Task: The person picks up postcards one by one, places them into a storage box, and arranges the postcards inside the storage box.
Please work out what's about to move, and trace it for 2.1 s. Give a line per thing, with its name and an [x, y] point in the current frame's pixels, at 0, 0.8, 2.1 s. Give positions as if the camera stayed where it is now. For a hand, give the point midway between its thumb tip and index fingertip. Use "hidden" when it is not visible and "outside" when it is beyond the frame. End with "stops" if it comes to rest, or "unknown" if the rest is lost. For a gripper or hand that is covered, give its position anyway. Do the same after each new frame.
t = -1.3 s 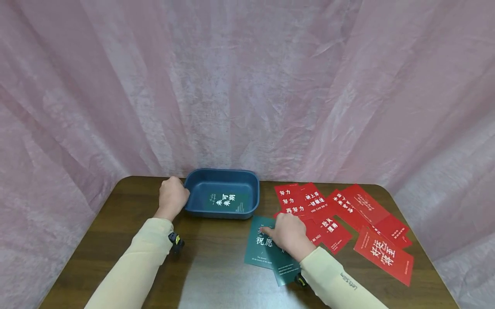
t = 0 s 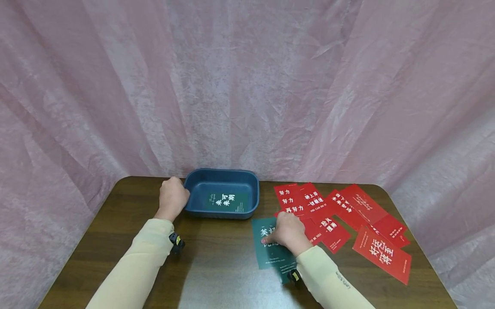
green postcard printed 美好祝愿: [272, 242] [272, 240] [286, 223]
right hand: [269, 233] [268, 229] [280, 208]

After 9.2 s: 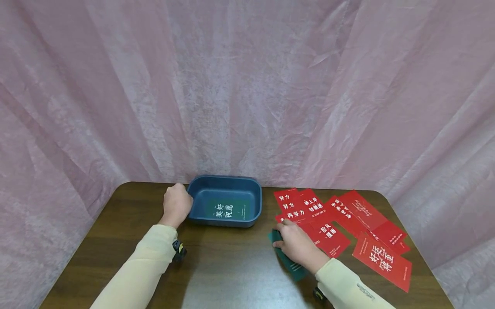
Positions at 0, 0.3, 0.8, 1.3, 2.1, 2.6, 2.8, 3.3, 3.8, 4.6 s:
green postcard with three text lines: [291, 254] [287, 255] [280, 260] [274, 262] [275, 259] [275, 258] [275, 258] [278, 258] [274, 255] [268, 260]
right hand: [271, 236] [267, 235] [263, 239] [258, 236] [273, 248] [271, 245] [270, 246] [272, 248] [268, 242] [262, 243]

